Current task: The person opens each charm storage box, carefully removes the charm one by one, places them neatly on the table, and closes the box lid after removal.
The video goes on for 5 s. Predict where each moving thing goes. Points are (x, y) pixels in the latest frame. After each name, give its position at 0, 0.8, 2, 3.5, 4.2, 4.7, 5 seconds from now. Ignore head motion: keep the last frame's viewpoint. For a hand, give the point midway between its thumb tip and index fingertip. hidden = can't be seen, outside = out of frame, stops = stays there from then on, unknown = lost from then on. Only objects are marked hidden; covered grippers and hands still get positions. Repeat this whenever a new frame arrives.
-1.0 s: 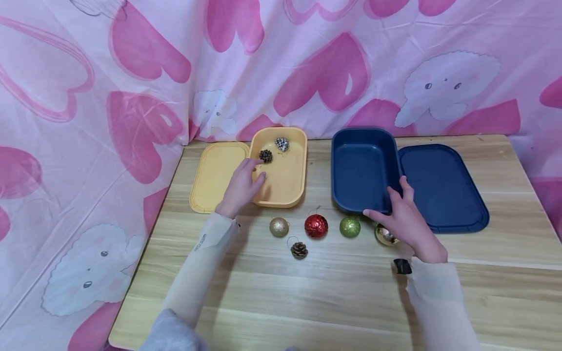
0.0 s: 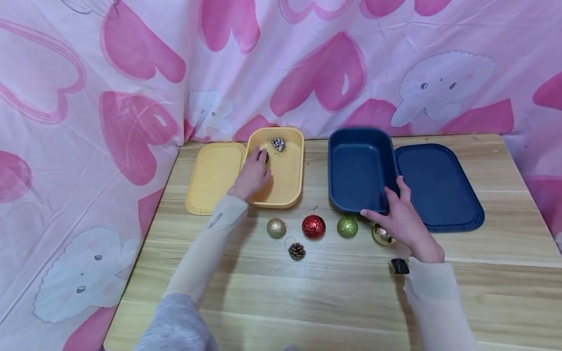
dark brown pine cone: (264, 157) (262, 157) (271, 170) stops
left hand: (267, 158) (269, 161) (270, 169) (270, 175) (273, 176) (276, 172) (279, 170)

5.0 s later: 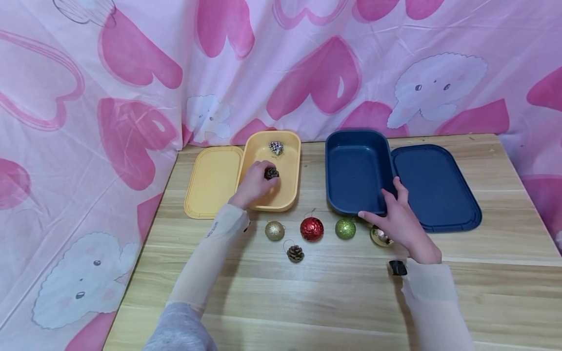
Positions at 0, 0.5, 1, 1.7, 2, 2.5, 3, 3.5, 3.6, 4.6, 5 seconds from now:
dark brown pine cone: (271, 174) (273, 172) (279, 171) (283, 175) (287, 178) (295, 188) (303, 197) (308, 206) (309, 210) (326, 245) (328, 250)
left hand: (276, 173) (278, 172) (283, 169) (288, 174) (291, 176) (299, 187) (307, 198) (312, 207) (314, 211) (332, 248) (333, 252)

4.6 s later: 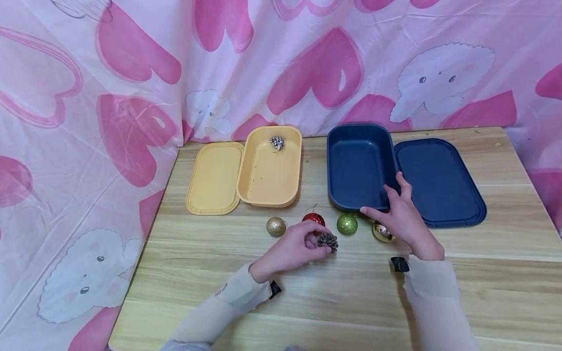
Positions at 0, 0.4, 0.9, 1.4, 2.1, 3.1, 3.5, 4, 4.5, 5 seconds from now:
dark brown pine cone: (328, 242) (329, 247) (333, 253) (333, 253) (333, 254) (334, 255) (333, 255) (333, 255) (328, 260) (328, 260)
left hand: (333, 245) (334, 249) (337, 257) (337, 256) (337, 254) (337, 255) (337, 256) (336, 254) (329, 244) (305, 207)

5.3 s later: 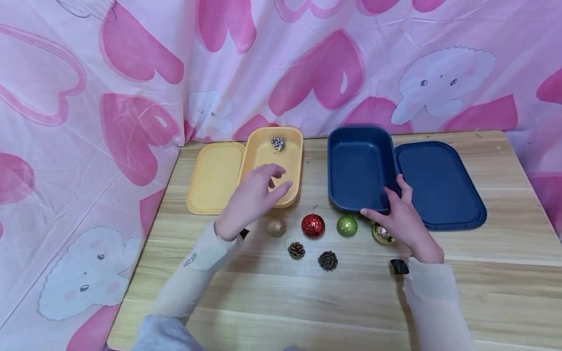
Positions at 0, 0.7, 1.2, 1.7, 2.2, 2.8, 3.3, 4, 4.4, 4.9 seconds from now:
white-tipped pine cone: (278, 144) (278, 144) (278, 144) (278, 144) (280, 144) (282, 149) (281, 153) (280, 156) (281, 151) (280, 141)
left hand: (289, 179) (276, 133) (276, 131) (277, 134) (280, 141) (286, 152) (278, 158) (278, 160) (282, 151) (284, 142)

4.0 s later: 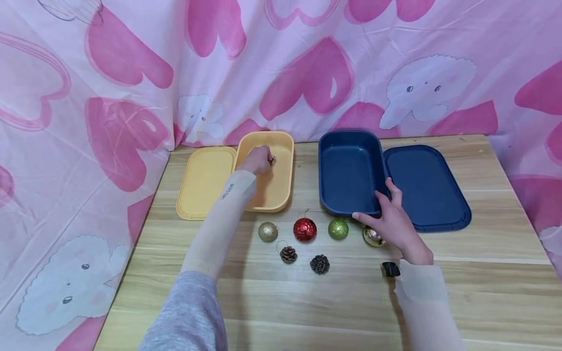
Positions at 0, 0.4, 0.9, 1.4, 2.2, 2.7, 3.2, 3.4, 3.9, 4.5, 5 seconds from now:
white-tipped pine cone: (271, 160) (272, 155) (270, 145) (277, 152) (290, 202) (301, 220) (305, 231) (312, 238) (319, 241) (341, 256) (358, 265)
left hand: (269, 163) (273, 155) (275, 146) (282, 155) (295, 202) (303, 221) (306, 232) (314, 240) (322, 243) (343, 256) (362, 267)
right hand: (371, 203) (370, 202) (373, 199) (380, 197) (388, 194) (389, 197) stops

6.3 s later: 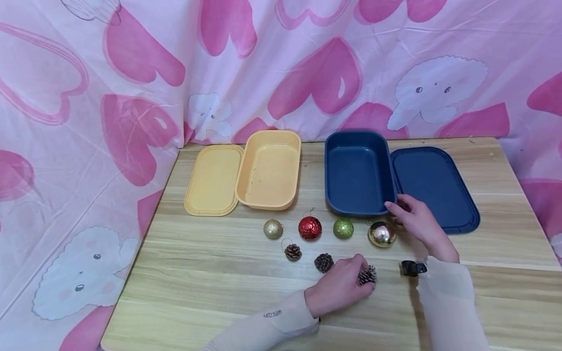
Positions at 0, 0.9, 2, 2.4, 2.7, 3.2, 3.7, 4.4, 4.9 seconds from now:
left hand: (374, 280) (373, 277) (373, 277) (374, 275) (359, 256) (284, 206) (246, 191) (237, 189) (239, 190)
right hand: (391, 202) (392, 201) (392, 202) (392, 203) (393, 202) (395, 201) (432, 201) (488, 229) (482, 231)

